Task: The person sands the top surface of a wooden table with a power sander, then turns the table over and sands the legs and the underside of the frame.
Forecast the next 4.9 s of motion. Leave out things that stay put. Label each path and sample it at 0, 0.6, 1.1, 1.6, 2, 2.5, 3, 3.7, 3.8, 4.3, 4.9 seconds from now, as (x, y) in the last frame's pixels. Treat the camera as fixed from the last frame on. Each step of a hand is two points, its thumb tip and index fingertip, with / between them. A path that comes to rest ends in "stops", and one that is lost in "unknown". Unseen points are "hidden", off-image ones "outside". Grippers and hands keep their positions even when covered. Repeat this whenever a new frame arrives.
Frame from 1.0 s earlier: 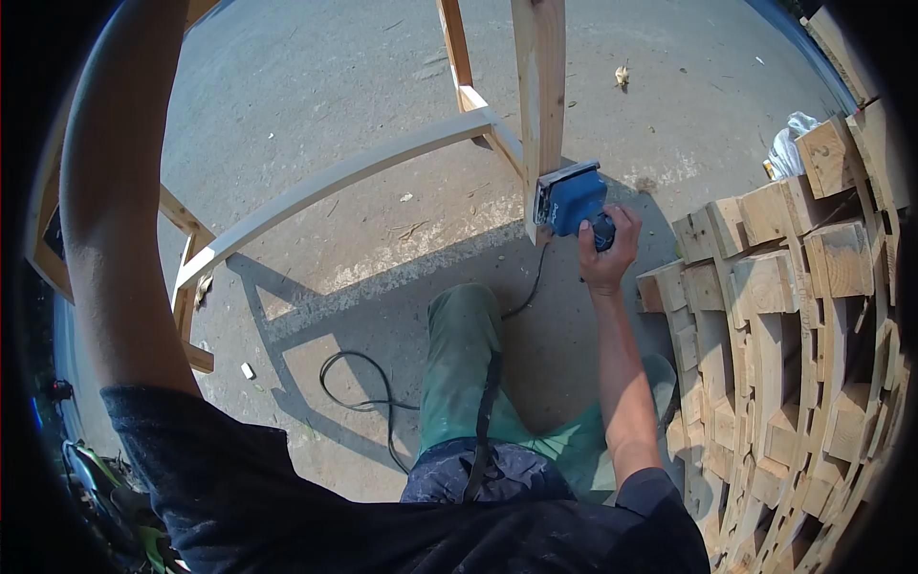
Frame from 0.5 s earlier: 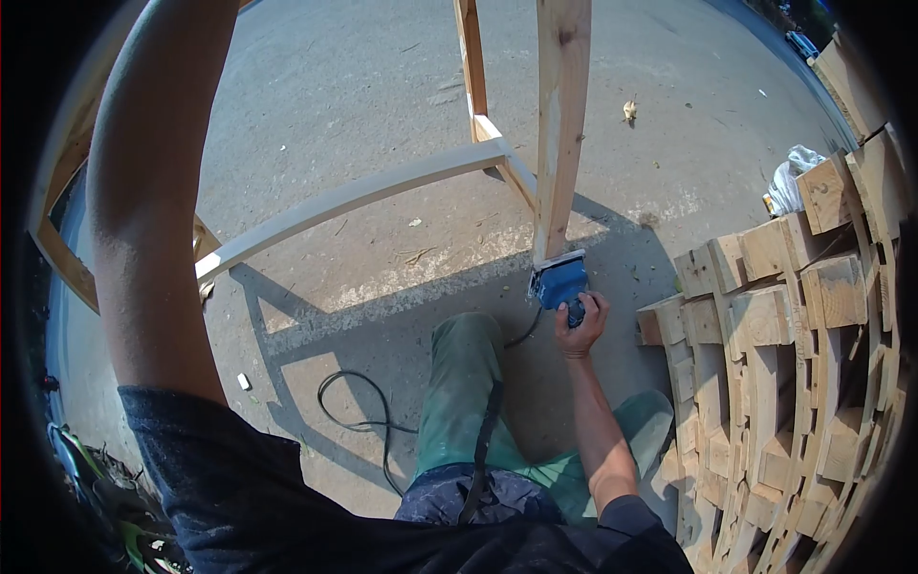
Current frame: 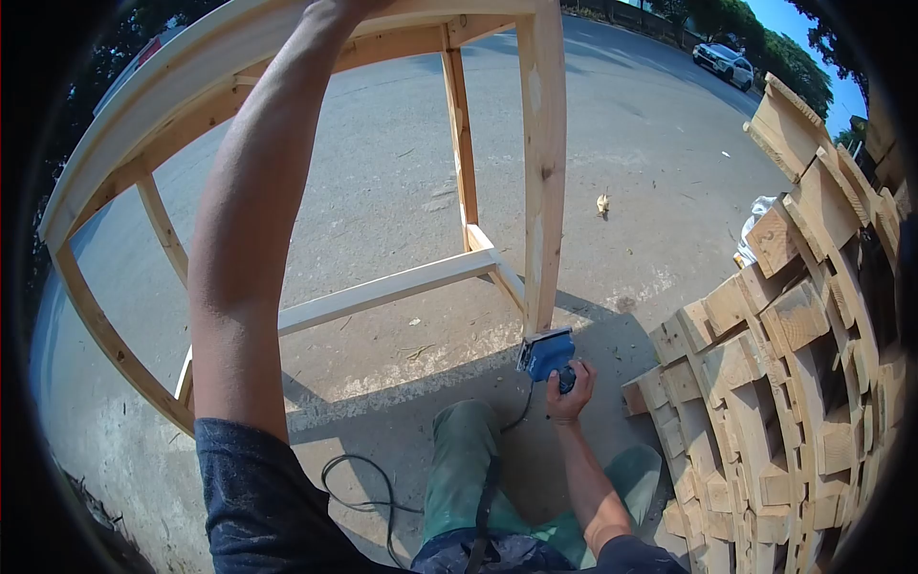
blue power sander: (551, 357) (585, 81) (595, 234) (586, 356) (576, 417) (544, 398) (539, 372) (581, 300) (587, 292) (585, 281) (586, 270)
light wooden table: (366, 43) (267, 48) (256, 98) (249, 168) (250, 242) (417, 209) stops
right hand: (555, 372)/(573, 362) (609, 56)/(632, 43) unknown

